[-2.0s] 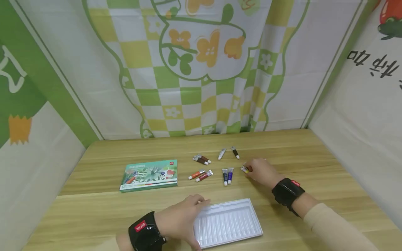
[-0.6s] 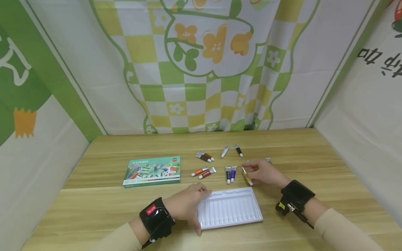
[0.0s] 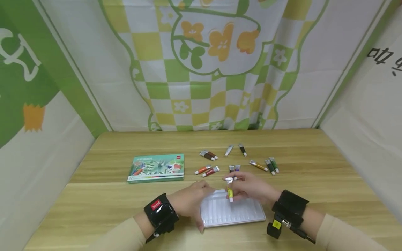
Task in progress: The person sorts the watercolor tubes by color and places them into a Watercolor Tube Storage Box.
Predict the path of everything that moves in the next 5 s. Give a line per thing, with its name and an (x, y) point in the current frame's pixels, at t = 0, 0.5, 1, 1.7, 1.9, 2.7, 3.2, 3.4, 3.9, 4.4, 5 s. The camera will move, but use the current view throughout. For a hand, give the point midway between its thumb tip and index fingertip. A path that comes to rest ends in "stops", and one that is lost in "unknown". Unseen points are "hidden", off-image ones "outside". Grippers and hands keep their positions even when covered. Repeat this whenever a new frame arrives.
lemon yellow paint tube: (231, 191) (211, 207) (207, 209) stops
right hand: (221, 181) (205, 198) (202, 201) (199, 211) (200, 212) (204, 214) (209, 213) (219, 203) (243, 165) (247, 163) (248, 161)

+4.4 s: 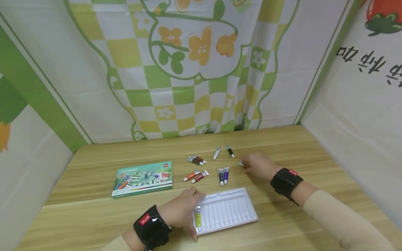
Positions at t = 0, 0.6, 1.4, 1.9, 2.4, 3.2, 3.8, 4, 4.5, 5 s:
ochre yellow paint tube: (244, 165) (245, 163) (238, 177) (219, 197) (204, 213) (202, 216) stops
right hand: (236, 164) (237, 162) (230, 170) (212, 189) (197, 203) (196, 208) (196, 218) stops

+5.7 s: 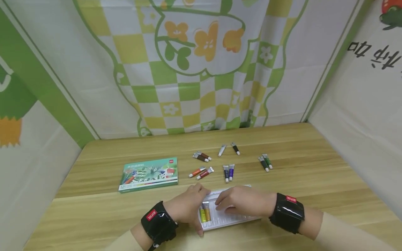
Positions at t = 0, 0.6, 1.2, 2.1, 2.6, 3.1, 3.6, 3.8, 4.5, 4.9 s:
green paint tube: (268, 161) (268, 161) (268, 161) (269, 160) (255, 172) (228, 198) (215, 211) stops
right hand: (216, 210) (250, 179) (259, 155) (258, 157) (246, 166) (219, 188) (207, 201) (205, 203) (205, 203) (204, 206)

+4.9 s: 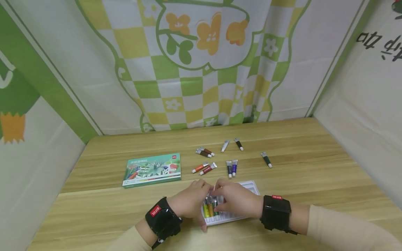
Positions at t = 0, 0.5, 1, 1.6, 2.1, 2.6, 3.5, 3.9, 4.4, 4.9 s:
dark green paint tube: (267, 160) (267, 160) (267, 160) (267, 160) (267, 160) (267, 160) (267, 161) (266, 161) (264, 158) (255, 162)
right hand: (207, 202) (210, 205) (210, 207) (212, 206) (224, 196) (248, 168) (256, 155) (255, 156) (253, 153) (243, 156)

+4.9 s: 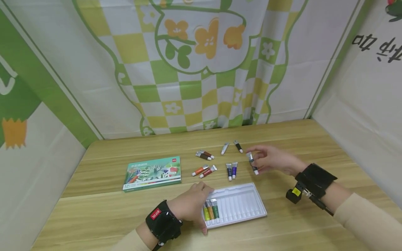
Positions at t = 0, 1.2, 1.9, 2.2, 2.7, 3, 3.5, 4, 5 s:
dark green paint tube: (253, 164) (228, 195) (220, 208) (219, 210) (219, 209) (219, 210) (219, 211) (220, 213) (218, 205)
right hand: (242, 158) (222, 184) (210, 196) (209, 200) (213, 207) (213, 209) (214, 208) (214, 210) (229, 162)

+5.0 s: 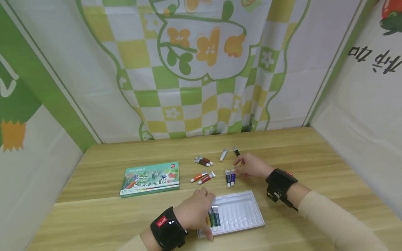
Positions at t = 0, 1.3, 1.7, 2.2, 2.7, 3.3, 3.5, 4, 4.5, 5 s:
purple paint tube: (233, 177) (234, 174) (229, 187) (223, 205) (222, 209) stops
right hand: (227, 168) (226, 166) (221, 177) (216, 193) (214, 197) (213, 204) (215, 207) (213, 210) (221, 177) (218, 173)

